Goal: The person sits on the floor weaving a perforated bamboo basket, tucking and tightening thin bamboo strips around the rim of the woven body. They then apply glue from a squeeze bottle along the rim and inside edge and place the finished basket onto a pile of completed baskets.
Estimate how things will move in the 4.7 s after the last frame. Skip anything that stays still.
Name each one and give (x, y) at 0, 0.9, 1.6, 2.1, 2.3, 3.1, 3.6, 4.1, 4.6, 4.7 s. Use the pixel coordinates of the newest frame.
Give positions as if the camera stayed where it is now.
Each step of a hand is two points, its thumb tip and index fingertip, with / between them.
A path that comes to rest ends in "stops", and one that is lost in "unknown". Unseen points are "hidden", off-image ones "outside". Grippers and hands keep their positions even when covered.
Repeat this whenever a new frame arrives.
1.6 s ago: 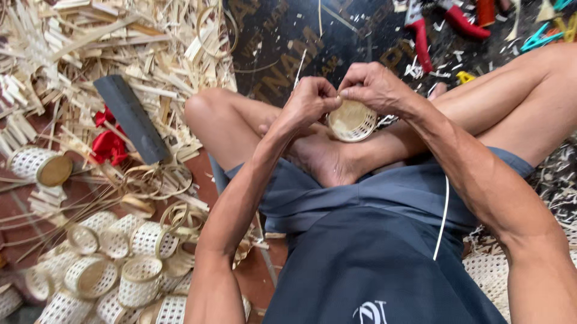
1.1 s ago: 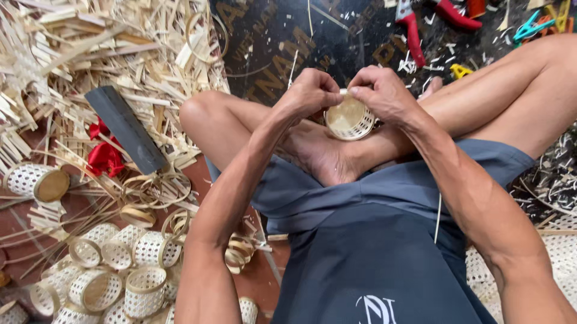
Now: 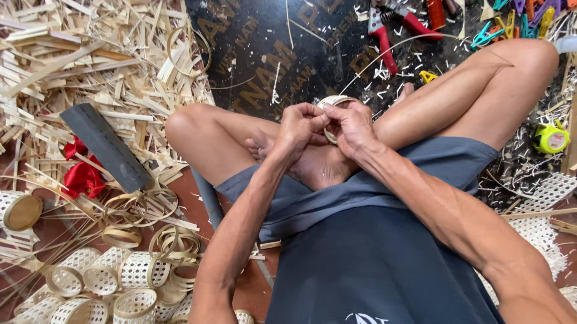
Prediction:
small perforated bamboo basket: (337, 115) (339, 121) (325, 125) (329, 123) (329, 123) (338, 110) (338, 115) stops
thin bamboo binding strip: (406, 41) (456, 111) (410, 126) (400, 105) (397, 96) (381, 61) (399, 66) (392, 46) (348, 46) (374, 42)
left hand: (327, 115)/(326, 117) (321, 117)/(319, 117) (309, 117)/(307, 117) (317, 106)/(315, 108) (320, 105)/(316, 107) (322, 106)/(322, 109) (322, 112)/(321, 116) stops

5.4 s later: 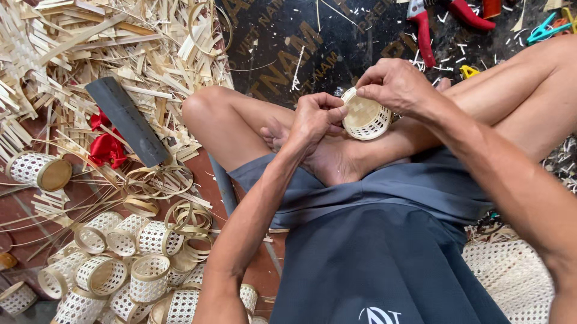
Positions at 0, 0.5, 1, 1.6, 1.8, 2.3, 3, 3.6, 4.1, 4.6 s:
small perforated bamboo basket: (366, 114) (364, 109) (361, 111) (351, 110) (348, 115) (345, 108) (350, 111) (348, 116) stops
thin bamboo binding strip: hidden hidden (411, 161) (412, 144) (398, 156) (383, 128) (358, 82) (356, 83) (353, 88) (367, 106)
left hand: (345, 106)/(344, 106) (349, 89)/(346, 92) (350, 93)/(348, 94) (331, 98)/(328, 97) (344, 92)/(342, 89) (325, 95)/(324, 98) (330, 102)/(328, 104) (328, 113)/(329, 112) (328, 114)/(328, 113) (332, 116)/(332, 116)
right hand: (359, 93)/(360, 87) (355, 86)/(355, 83) (368, 84)/(367, 85) (355, 85)/(356, 86) (353, 87)/(354, 86) (345, 77)/(345, 75) (369, 74)/(367, 71) (361, 79)/(362, 74) (354, 86)/(360, 81) (363, 109)/(369, 107)

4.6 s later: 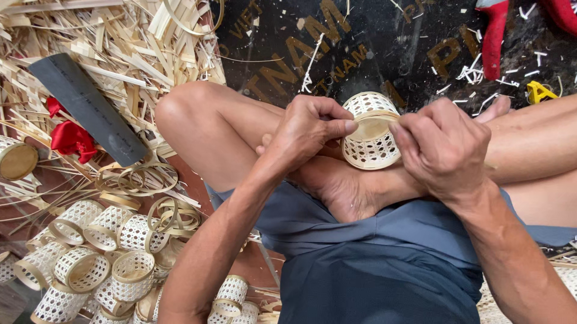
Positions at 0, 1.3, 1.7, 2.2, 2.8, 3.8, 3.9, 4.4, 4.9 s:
small perforated bamboo basket: (371, 131) (378, 132) (375, 135) (373, 133) (374, 133) (392, 139) (391, 134) (386, 134) (386, 136)
thin bamboo binding strip: (401, 120) (409, 119) (410, 133) (420, 119) (383, 112) (523, 83) (545, 79) (468, 20) (468, 20)
left hand: (352, 124)/(351, 121) (370, 117)/(370, 108) (363, 130)/(365, 119) (355, 121)/(356, 113) (361, 115)/(362, 113) (364, 100)/(369, 95) (364, 116)/(366, 111) (363, 122)/(361, 117) (364, 124)/(361, 119)
right hand: (394, 121)/(405, 122) (398, 119)/(408, 117) (405, 138)/(407, 127) (429, 117)/(430, 106) (381, 115)/(394, 114) (358, 111)/(374, 100) (399, 90)/(415, 82) (378, 112)/(378, 104) (372, 122)/(381, 113)

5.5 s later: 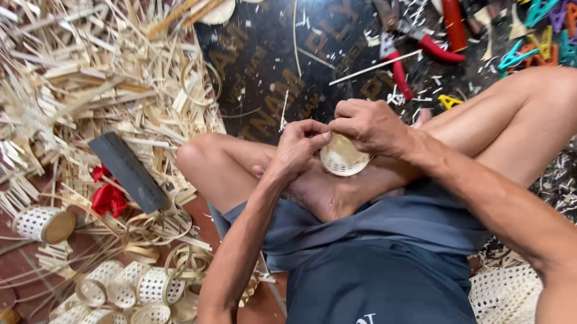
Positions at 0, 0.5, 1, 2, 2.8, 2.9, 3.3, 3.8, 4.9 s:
small perforated bamboo basket: (345, 152) (345, 262) (356, 256) (333, 251) (332, 245) (336, 253) (357, 262) (373, 267) (333, 119)
red-handled pruning shears: (404, 36) (404, 36) (404, 36) (404, 36) (490, 109) (502, 119) (417, 227) (424, 231) (397, 44)
left hand: (331, 133)/(331, 133) (331, 230)/(339, 229) (339, 223)/(346, 222) (310, 222)/(324, 217) (307, 215)/(320, 211) (318, 224)/(329, 220) (345, 231)/(352, 229) (353, 232)/(363, 234) (319, 102)/(323, 95)
right hand: (338, 134)/(330, 128) (351, 236)/(354, 229) (365, 226)/(364, 215) (394, 176)/(391, 172) unknown

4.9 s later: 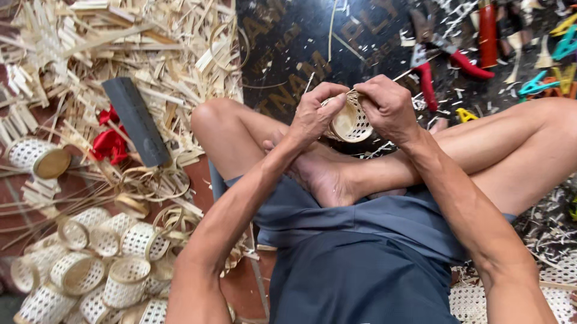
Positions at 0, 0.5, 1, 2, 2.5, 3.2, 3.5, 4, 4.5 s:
small perforated bamboo basket: (352, 117) (340, 132) (347, 137) (352, 148) (350, 150) (351, 145) (352, 137) (335, 245) (333, 237)
left hand: (342, 98)/(347, 92) (334, 113)/(337, 107) (340, 117)/(341, 112) (348, 131)/(349, 125) (347, 132)/(346, 127) (340, 130)/(345, 122) (341, 119)/(345, 112) (320, 215)/(330, 212) (315, 210)/(331, 205)
right hand: (360, 95)/(355, 83) (347, 113)/(342, 107) (356, 111)/(351, 111) (359, 128)/(360, 126) (359, 131)/(359, 130) (361, 127)/(362, 121) (366, 123)/(362, 114) (350, 223)/(345, 212) (288, 150)/(271, 133)

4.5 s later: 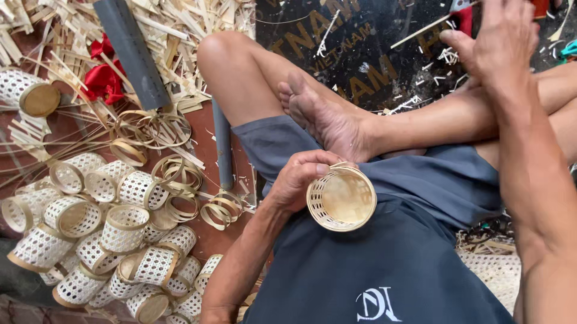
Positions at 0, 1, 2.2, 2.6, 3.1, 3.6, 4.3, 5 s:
small perforated bamboo basket: (342, 198) (339, 209) (334, 205) (333, 164) (347, 184) (344, 184) (352, 190) (352, 194)
red-handled pruning shears: (469, 9) (397, 183) (376, 183) (459, 5) (429, 69) stops
left hand: (325, 170)/(342, 166) (319, 189)/(332, 181) (312, 184)/(323, 181) (315, 155)/(319, 149) (329, 187)/(331, 172) (331, 180)/(332, 175) (342, 199)/(338, 193) (343, 207)/(337, 199)
right hand: (303, 102)/(283, 85) (408, 188)/(382, 148) (386, 182)/(369, 159) (462, 27)/outside (350, 175)/(339, 162) (350, 181)/(337, 172) (357, 196)/(350, 188) (360, 201)/(354, 194)

